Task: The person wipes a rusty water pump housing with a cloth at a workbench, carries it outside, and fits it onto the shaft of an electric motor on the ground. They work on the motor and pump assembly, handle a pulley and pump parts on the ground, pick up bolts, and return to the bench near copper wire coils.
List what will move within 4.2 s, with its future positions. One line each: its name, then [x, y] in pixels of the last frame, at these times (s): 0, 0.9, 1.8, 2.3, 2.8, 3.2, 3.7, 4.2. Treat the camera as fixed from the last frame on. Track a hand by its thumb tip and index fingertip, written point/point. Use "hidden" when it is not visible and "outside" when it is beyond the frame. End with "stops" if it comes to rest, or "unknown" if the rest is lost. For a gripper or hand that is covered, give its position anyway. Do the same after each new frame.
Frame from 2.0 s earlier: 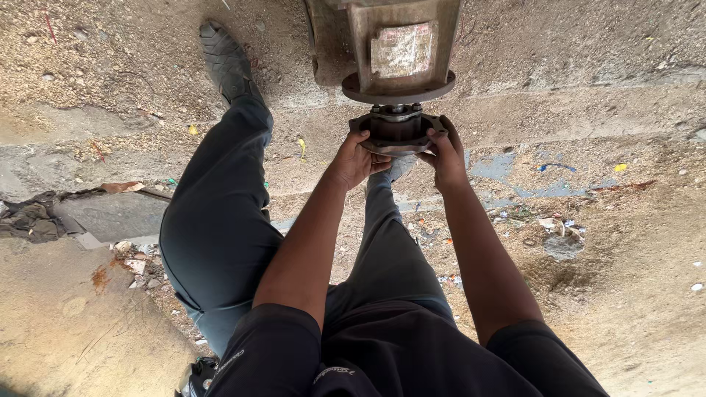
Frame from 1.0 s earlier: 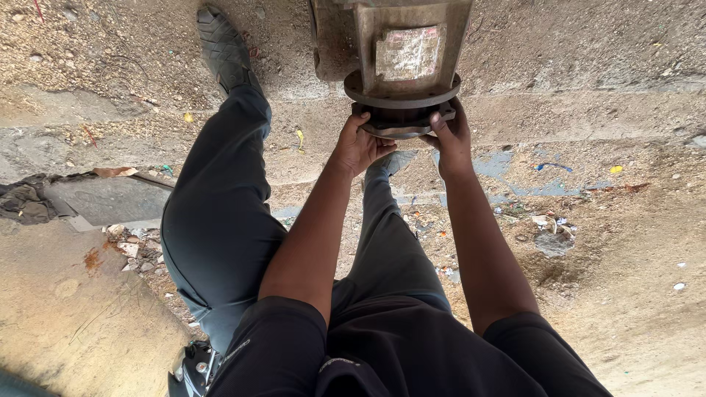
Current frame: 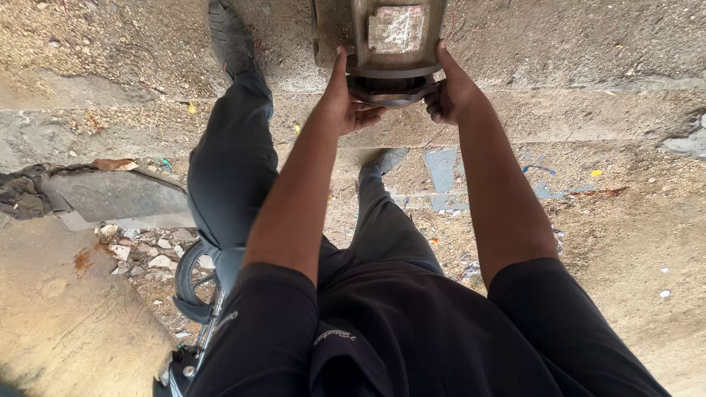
left hand: [336, 49]/[370, 88] [355, 55]/[362, 81] [346, 38]/[353, 65] [374, 85]/[363, 53] [368, 137]/[357, 98] [394, 146]/[379, 101] [382, 116]/[365, 85] [361, 86]/[341, 61]
right hand: [446, 38]/[418, 93] [435, 55]/[427, 77] [452, 40]/[428, 70] [423, 121]/[420, 125] [431, 181]/[435, 176] [443, 184]/[446, 176] [439, 150]/[439, 143] [408, 71]/[416, 61]

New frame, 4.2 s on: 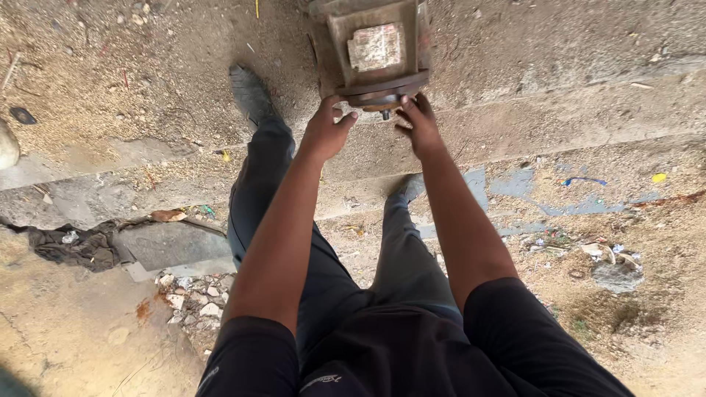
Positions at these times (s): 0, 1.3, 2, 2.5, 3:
left hand: [358, 109]/[340, 92] [380, 96]/[355, 79] [380, 100]/[339, 81] [367, 95]/[333, 77] [372, 99]/[335, 89]
right hand: [399, 88]/[412, 82] [391, 99]/[405, 80] [387, 95]/[439, 59] [384, 103]/[433, 49] [418, 80]/[408, 65]

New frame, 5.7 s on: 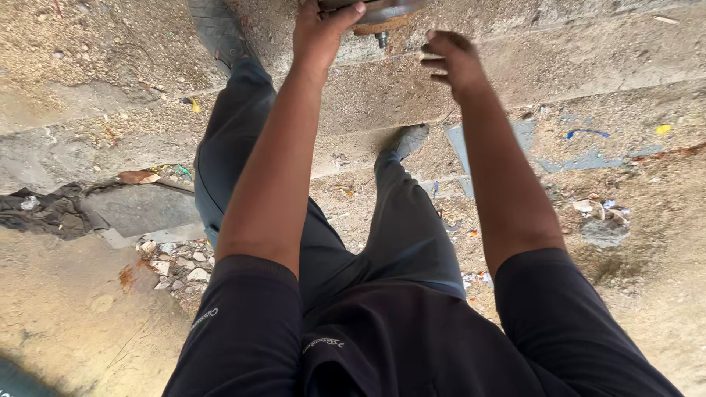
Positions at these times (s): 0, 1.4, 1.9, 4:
left hand: outside outside [356, 3]/outside [354, 8]/outside
right hand: [427, 33]/[432, 30] [374, 24]/[395, 12] [346, 42]/[371, 35] [396, 130]/[407, 120]

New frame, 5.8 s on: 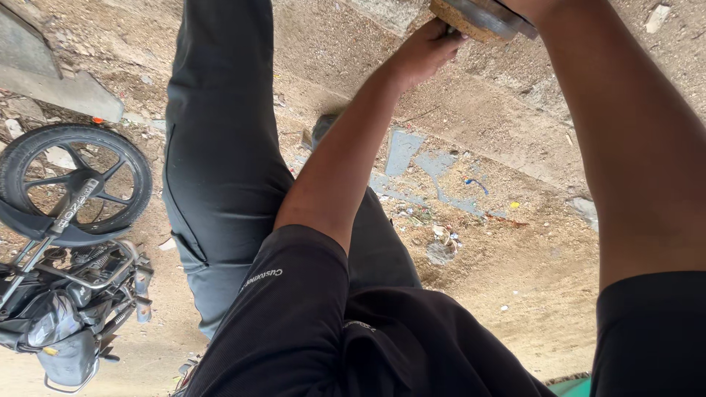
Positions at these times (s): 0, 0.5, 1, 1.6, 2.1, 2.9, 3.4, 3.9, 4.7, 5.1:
left hand: [470, 33]/[468, 29] [467, 36]/[465, 44] [389, 112]/[378, 103] [401, 180]/[379, 156] [406, 169]/[390, 138] [398, 160]/[382, 132] [400, 158]/[382, 130] [400, 158]/[381, 132] [410, 158]/[392, 132] [407, 165]/[390, 136]

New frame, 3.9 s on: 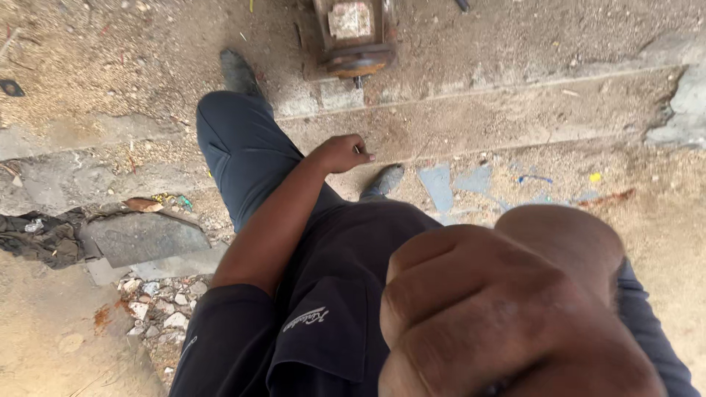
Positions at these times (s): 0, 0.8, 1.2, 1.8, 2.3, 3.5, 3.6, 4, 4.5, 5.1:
right hand: outside/[432, 372] [379, 169]/[384, 166] [375, 168]/[381, 165] [370, 168]/[376, 166] [369, 158]/[371, 152] [375, 160]/[376, 154] [375, 160]/[376, 155] [374, 163]/[376, 157] [375, 165]/[377, 159] [372, 159]/[374, 154]

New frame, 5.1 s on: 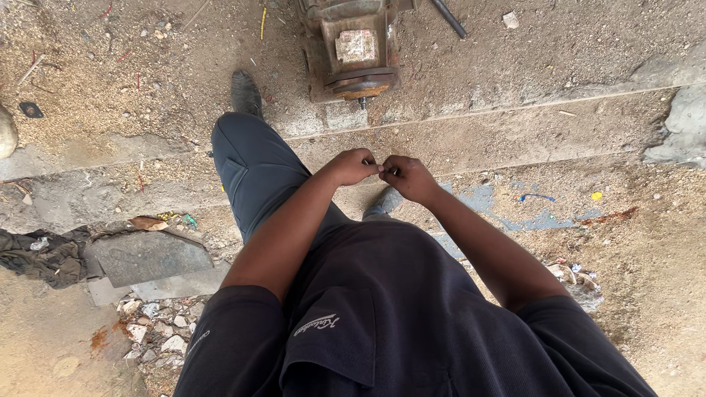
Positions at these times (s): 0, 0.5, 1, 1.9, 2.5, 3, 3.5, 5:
left hand: [387, 169]/[375, 165] [384, 154]/[373, 155] [371, 171]/[363, 166] [387, 164]/[378, 159] [390, 161]/[382, 156] [385, 140]/[375, 137] [386, 135]/[377, 133] [391, 152]/[382, 149]
right hand: [378, 174]/[380, 170] [381, 167]/[383, 165] [388, 170]/[391, 169] [388, 171]/[392, 170] [381, 163]/[379, 161] [368, 149]/[373, 149] [372, 148]/[375, 150] [375, 158]/[378, 155]

